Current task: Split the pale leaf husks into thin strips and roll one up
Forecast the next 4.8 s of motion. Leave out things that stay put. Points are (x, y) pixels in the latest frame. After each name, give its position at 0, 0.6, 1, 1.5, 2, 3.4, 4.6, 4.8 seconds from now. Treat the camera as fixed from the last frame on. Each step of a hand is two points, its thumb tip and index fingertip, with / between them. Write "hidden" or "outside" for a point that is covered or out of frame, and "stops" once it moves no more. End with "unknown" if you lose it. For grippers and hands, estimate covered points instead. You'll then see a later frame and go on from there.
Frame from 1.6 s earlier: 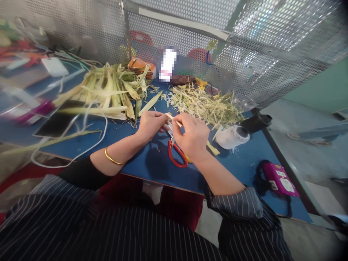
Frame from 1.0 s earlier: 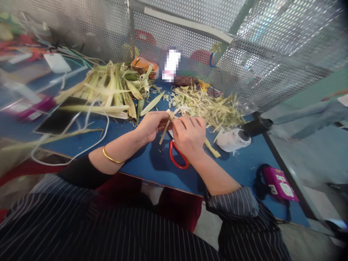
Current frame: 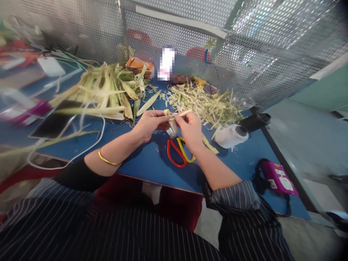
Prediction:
left hand: (175, 117)/(175, 117) (170, 114)/(169, 113) (171, 116)/(172, 114) (172, 125)/(178, 124) (172, 124)/(176, 124) (172, 118)/(171, 118) (172, 119)/(166, 116) (172, 120)/(167, 117)
right hand: (175, 114)/(176, 117) (172, 121)/(174, 123) (170, 123)/(164, 121) (179, 115)/(179, 118) (178, 116)/(177, 123) (178, 115)/(175, 113) (174, 122)/(175, 124) (173, 124)/(173, 126)

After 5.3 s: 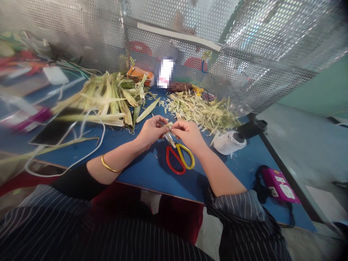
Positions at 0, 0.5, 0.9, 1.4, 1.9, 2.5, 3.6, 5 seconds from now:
knotted pale husk strip: (170, 126) (171, 127) (172, 127) (176, 136) (176, 137) (171, 138) (167, 125) (166, 122)
left hand: (171, 129)/(167, 125) (172, 129)/(169, 126) (172, 131)/(171, 129) (176, 138)/(177, 138) (178, 139)/(178, 142) (180, 141)/(173, 145) (171, 122)/(168, 126) (170, 124)/(168, 122)
right hand: (172, 130)/(172, 132) (173, 128)/(173, 129) (173, 127)/(172, 125) (176, 124)/(178, 128) (182, 117)/(181, 122) (175, 120)/(174, 124) (169, 130)/(172, 135) (165, 136)/(168, 141)

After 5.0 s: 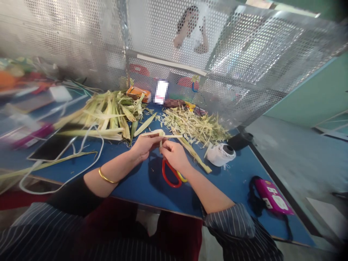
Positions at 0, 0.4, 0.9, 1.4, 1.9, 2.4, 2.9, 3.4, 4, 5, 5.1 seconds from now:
knotted pale husk strip: (162, 136) (161, 134) (163, 134) (164, 135) (165, 142) (167, 147) (168, 148) (169, 151) (169, 151) (169, 153) (167, 147)
left hand: (166, 138)/(164, 136) (164, 136)/(162, 133) (165, 136)/(164, 134) (166, 135)/(162, 137) (170, 143)/(167, 145) (172, 143)/(168, 149) (171, 146)/(167, 151) (174, 148)/(170, 157) (174, 151)/(165, 159) (174, 149)/(172, 155) (171, 140)/(172, 149)
right hand: (162, 149)/(164, 154) (158, 153)/(160, 158) (171, 138)/(170, 136) (169, 142)/(171, 150) (177, 132)/(169, 142) (170, 139)/(172, 143) (172, 136)/(172, 140) (174, 136)/(172, 138) (168, 139)/(173, 144) (170, 138)/(171, 142) (177, 132)/(176, 137)

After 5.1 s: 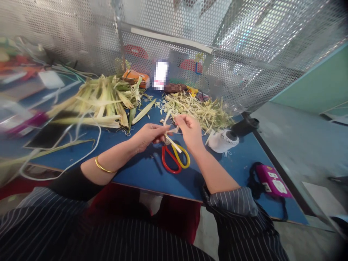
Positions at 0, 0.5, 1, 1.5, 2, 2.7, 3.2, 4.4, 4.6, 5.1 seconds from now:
knotted pale husk strip: (166, 133) (166, 133) (162, 121) (160, 120) (163, 122) (164, 123) (161, 123) (169, 138) (168, 137) (168, 134)
left hand: (171, 126)/(171, 136) (170, 131)/(169, 137) (167, 123)/(167, 123) (164, 123)/(163, 123) (165, 123)/(161, 128) (165, 124)/(165, 125) (164, 123)/(165, 125) (172, 139)/(170, 144) (172, 140)/(169, 146) (172, 130)/(169, 138)
right hand: (177, 117)/(176, 123) (170, 124)/(172, 128) (161, 130)/(164, 136) (162, 132)/(162, 139) (166, 130)/(168, 137) (166, 129)/(169, 135) (175, 120)/(168, 133) (167, 127)/(170, 132) (166, 127)/(169, 132) (171, 123)/(170, 128)

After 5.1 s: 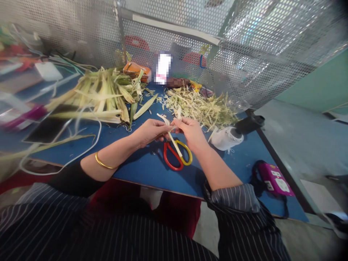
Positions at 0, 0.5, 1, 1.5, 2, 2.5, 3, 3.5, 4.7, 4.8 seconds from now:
knotted pale husk strip: (170, 130) (166, 118) (164, 117) (165, 120) (166, 120) (165, 119) (170, 120) (177, 116) (167, 120) (168, 122)
left hand: (175, 126)/(171, 135) (169, 118)/(170, 119) (168, 117)/(167, 118) (169, 121)/(166, 121) (168, 120)/(166, 121) (167, 115)/(167, 119) (170, 118)/(169, 120) (166, 118)/(167, 117) (167, 118)/(170, 118) (168, 119)/(171, 119)
right hand: (174, 119)/(172, 124) (195, 109)/(191, 115) (170, 127)/(172, 127) (162, 131)/(164, 137) (170, 124)/(173, 128) (173, 122)/(173, 126) (175, 118)/(175, 120) (183, 112)/(182, 115) (170, 123)/(165, 125) (170, 123)/(166, 125)

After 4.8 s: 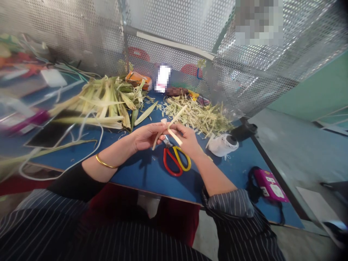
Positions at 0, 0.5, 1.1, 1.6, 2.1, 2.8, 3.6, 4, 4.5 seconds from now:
knotted pale husk strip: (168, 128) (167, 127) (165, 126) (170, 136) (170, 139) (171, 150) (165, 128) (171, 128) (175, 125)
left hand: (169, 126)/(171, 126) (167, 125)/(168, 125) (166, 125)/(165, 126) (172, 134)/(170, 138) (174, 141)/(171, 145) (176, 149)/(172, 156) (169, 129)/(170, 129) (162, 114)/(167, 125) (167, 124)/(167, 125)
right hand: (170, 130)/(166, 132) (170, 131)/(165, 130) (165, 134)/(164, 136) (174, 126)/(173, 130) (173, 127)/(172, 133) (167, 135)/(170, 140) (170, 130)/(170, 133) (177, 128)/(177, 131) (185, 123)/(181, 126)

